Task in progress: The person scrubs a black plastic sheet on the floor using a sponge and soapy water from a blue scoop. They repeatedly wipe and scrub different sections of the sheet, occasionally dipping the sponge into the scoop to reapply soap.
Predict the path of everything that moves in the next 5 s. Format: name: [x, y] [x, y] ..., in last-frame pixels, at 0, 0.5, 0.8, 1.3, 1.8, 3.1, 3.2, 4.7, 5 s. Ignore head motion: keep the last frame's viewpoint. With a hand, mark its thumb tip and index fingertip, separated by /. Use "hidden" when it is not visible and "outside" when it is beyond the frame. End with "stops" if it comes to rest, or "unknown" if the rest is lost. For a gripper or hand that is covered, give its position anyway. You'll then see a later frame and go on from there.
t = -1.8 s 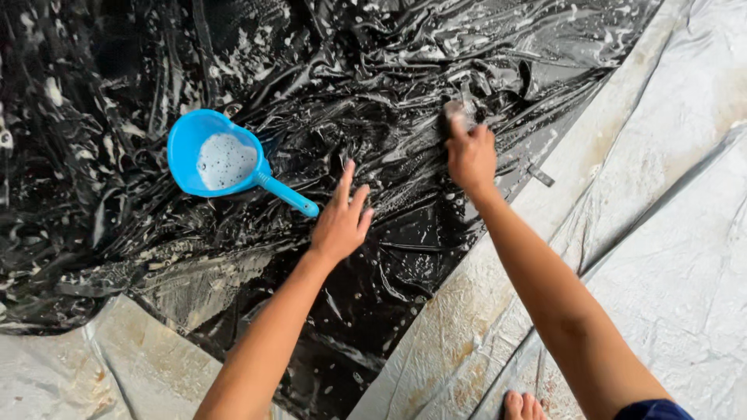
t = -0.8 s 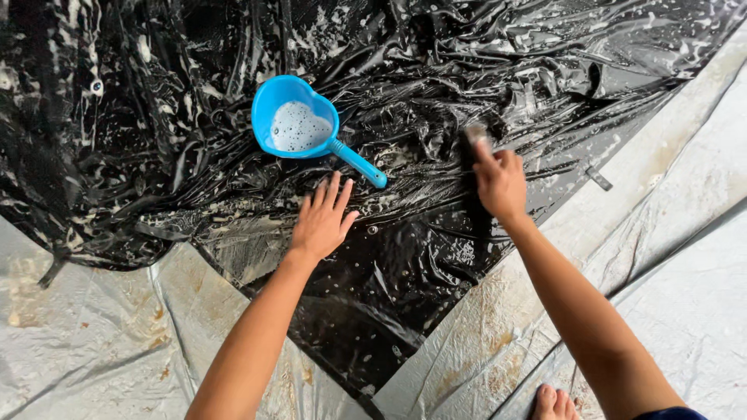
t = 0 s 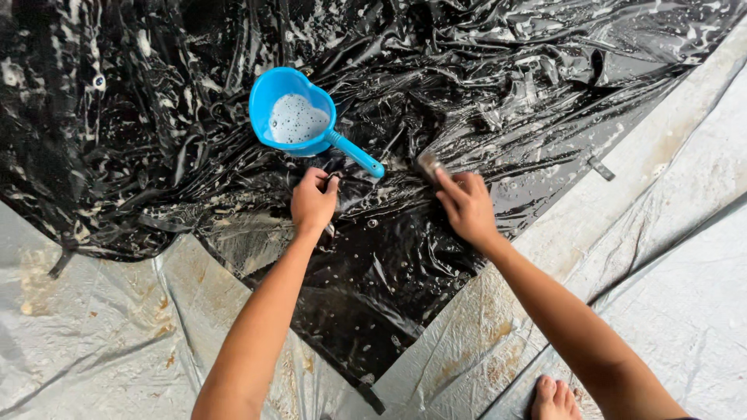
small brown scrubbing sponge: [430, 165] [358, 172] [427, 115] [494, 127] [513, 127] [544, 110] [604, 81] [521, 182] [534, 165]
left hand: [338, 180]/[329, 180] [321, 204]/[325, 187] [334, 204]/[328, 188] [374, 217]/[367, 181] [453, 218]/[459, 181] [528, 168]/[510, 129] [527, 171]/[510, 130] [491, 255]/[492, 245] [494, 259]/[487, 256]
right hand: [438, 193]/[437, 173] [372, 200]/[360, 183] [437, 145]/[432, 127] [493, 153]/[495, 134] [512, 159]/[513, 135] [556, 136]/[547, 117] [598, 112]/[603, 87] [522, 211]/[519, 182] [529, 198]/[531, 167]

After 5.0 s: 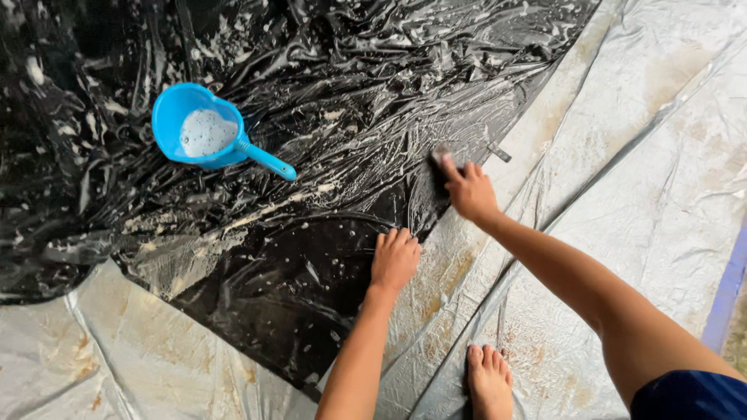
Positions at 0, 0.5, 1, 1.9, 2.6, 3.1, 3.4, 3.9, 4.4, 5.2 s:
small brown scrubbing sponge: [442, 157] [381, 199] [415, 167] [416, 226] [423, 197] [425, 216] [405, 251] [392, 238] [390, 206] [369, 213]
left hand: [419, 247]/[414, 245] [399, 243]/[379, 209] [395, 252]/[365, 212] [397, 280]/[367, 211] [399, 281]/[367, 212] [399, 279]/[368, 212] [398, 280]/[367, 213] [384, 281]/[355, 213] [384, 281]/[356, 214] [345, 264]/[317, 210]
right hand: [444, 187]/[440, 159] [402, 215]/[384, 201] [424, 194]/[415, 168] [436, 234]/[413, 226] [434, 204]/[424, 193] [436, 221]/[420, 210] [420, 250]/[403, 241] [403, 245]/[389, 230] [401, 217]/[390, 195] [385, 226]/[368, 208]

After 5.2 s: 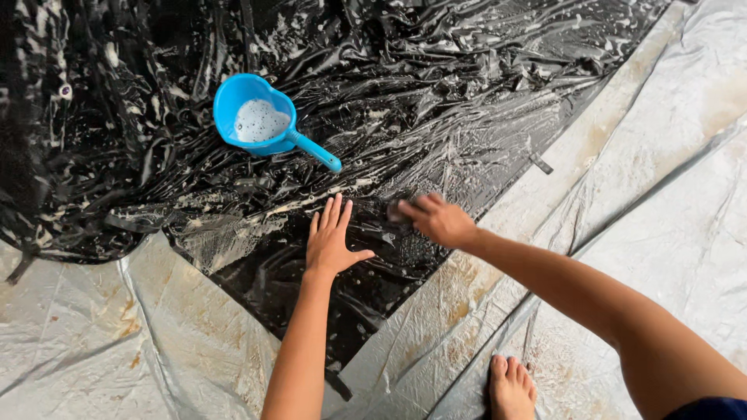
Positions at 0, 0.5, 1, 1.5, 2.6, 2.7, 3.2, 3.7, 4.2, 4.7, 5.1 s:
small brown scrubbing sponge: [400, 210] [371, 216] [404, 180] [384, 245] [352, 173] [355, 169] [346, 139] [426, 168] [476, 157] [459, 192] [432, 231]
left hand: [372, 257]/[350, 202] [370, 261]/[349, 201] [371, 267]/[349, 202] [371, 266]/[349, 202] [343, 246]/[320, 194] [342, 235]/[320, 192] [332, 205]/[314, 169] [380, 241]/[373, 197] [383, 262]/[373, 194] stops
right hand: [415, 224]/[400, 205] [391, 225]/[371, 210] [415, 196]/[405, 174] [406, 241]/[384, 237] [363, 188]/[351, 168] [362, 180]/[348, 162] [358, 154]/[345, 135] [435, 182]/[425, 165] [478, 179]/[477, 156] [476, 196]/[461, 184] [426, 245]/[427, 229]

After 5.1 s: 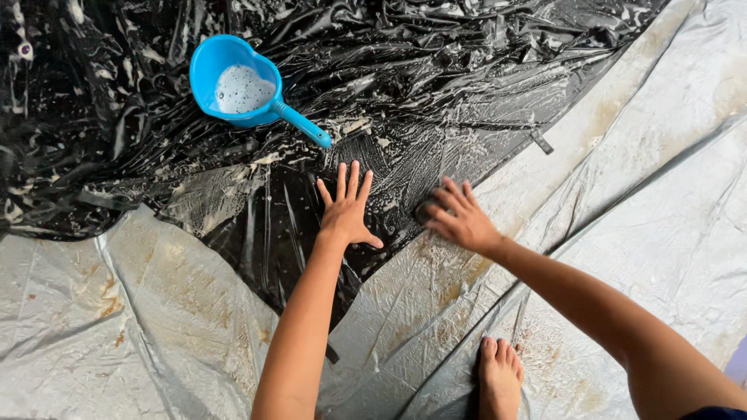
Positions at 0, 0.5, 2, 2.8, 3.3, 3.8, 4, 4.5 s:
small brown scrubbing sponge: [430, 212] [450, 199] [421, 185] [432, 92] [415, 184] [402, 197] [424, 151] [411, 167]
left hand: [379, 247]/[369, 173] [366, 238]/[372, 173] [391, 204]/[403, 185] [410, 164]/[418, 134] [381, 213]/[380, 161] [369, 232]/[370, 167] stops
right hand: [423, 227]/[424, 210] [438, 210]/[448, 189] [424, 201]/[427, 173] [432, 104]/[441, 81] [428, 191]/[421, 166] [420, 202]/[403, 194] [435, 168]/[427, 150] [422, 182]/[410, 165]

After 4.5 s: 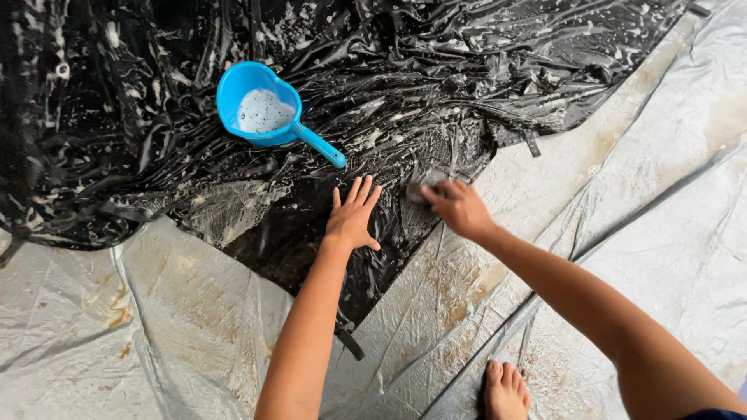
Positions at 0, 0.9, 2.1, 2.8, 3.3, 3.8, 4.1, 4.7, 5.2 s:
small brown scrubbing sponge: [420, 191] [406, 168] [374, 182] [398, 209] [379, 170] [323, 189] [305, 173] [273, 213] [247, 228]
left hand: [377, 251]/[379, 187] [380, 255]/[381, 190] [374, 258]/[351, 198] [370, 260]/[351, 198] [340, 251]/[313, 194] [318, 252]/[297, 193] [304, 246]/[278, 193] [267, 252]/[248, 195] [218, 219]/[232, 205]
right hand: [431, 207]/[420, 190] [421, 183]/[408, 165] [391, 193]/[375, 177] [414, 222]/[398, 205] [389, 191]/[379, 171] [342, 198]/[322, 185] [322, 184]/[304, 170] [295, 215]/[273, 210] [266, 233]/[247, 229]

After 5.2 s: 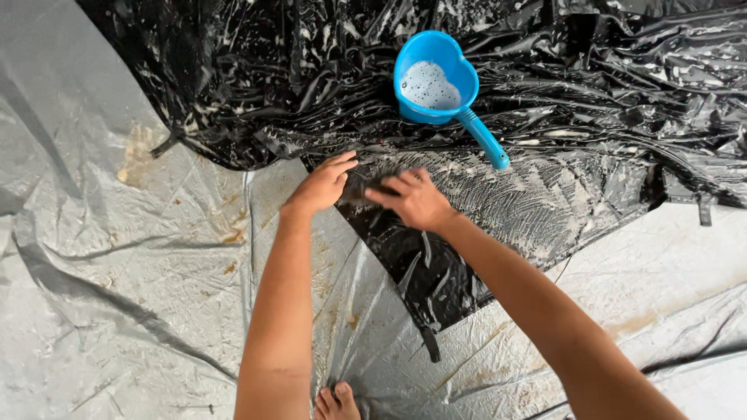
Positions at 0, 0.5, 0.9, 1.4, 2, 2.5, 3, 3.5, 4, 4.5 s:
small brown scrubbing sponge: [366, 192] [342, 201] [350, 188] [360, 187] [352, 219] [372, 217] [414, 170] [373, 224] [431, 80] [426, 88]
left hand: [343, 175]/[358, 165] [336, 169]/[345, 163] [316, 224]/[328, 200] [322, 223]/[336, 193] [324, 232]/[337, 211] [323, 235]/[344, 211] [327, 237]/[344, 211] [323, 228]/[338, 197] [361, 188]/[349, 167] [380, 179]/[378, 146]
right hand: [383, 203]/[366, 193] [360, 208]/[345, 206] [368, 201]/[351, 194] [378, 199]/[357, 190] [371, 225]/[357, 223] [389, 223]/[372, 216] [420, 191]/[414, 173] [393, 233]/[379, 222] [437, 94]/[441, 73] [432, 101]/[435, 98]

